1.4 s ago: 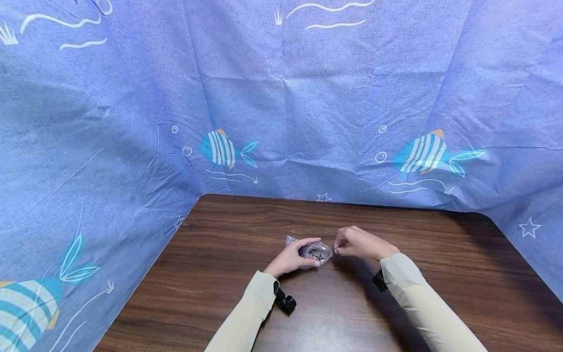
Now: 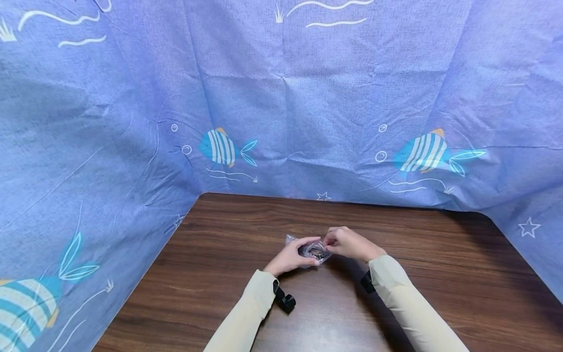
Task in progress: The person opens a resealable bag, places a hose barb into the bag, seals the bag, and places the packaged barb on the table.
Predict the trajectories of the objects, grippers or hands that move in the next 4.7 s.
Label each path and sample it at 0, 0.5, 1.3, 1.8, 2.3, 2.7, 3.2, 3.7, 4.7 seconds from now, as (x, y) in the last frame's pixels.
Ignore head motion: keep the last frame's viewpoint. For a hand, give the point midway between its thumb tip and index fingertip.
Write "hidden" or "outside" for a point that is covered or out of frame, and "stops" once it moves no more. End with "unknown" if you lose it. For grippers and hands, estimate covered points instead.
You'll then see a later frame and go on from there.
clear resealable plastic bag: (313, 252) (314, 252) (315, 254) (314, 256) (313, 256) (313, 256) (321, 251) (332, 241) (331, 243)
left hand: (321, 252) (321, 250) (317, 241) (321, 246) (319, 244) (316, 239) (316, 231) (318, 226) (316, 226)
right hand: (325, 250) (326, 246) (325, 271) (325, 270) (320, 271) (332, 262) (346, 238) (355, 228) (351, 229)

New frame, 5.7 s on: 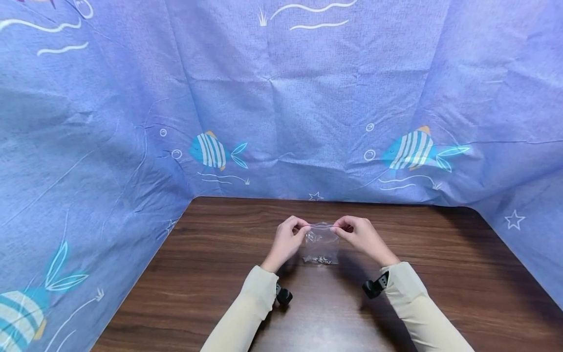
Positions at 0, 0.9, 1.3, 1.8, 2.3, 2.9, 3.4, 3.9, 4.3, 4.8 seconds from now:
clear resealable plastic bag: (320, 244) (321, 246) (321, 246) (321, 247) (322, 248) (324, 248) (336, 261) (334, 257) (332, 251) (329, 249)
left hand: (310, 228) (315, 231) (316, 231) (319, 231) (320, 232) (319, 234) (326, 241) (321, 229) (315, 224) (313, 225)
right hand: (334, 232) (329, 234) (329, 233) (324, 233) (326, 235) (333, 236) (347, 243) (345, 233) (344, 225) (342, 224)

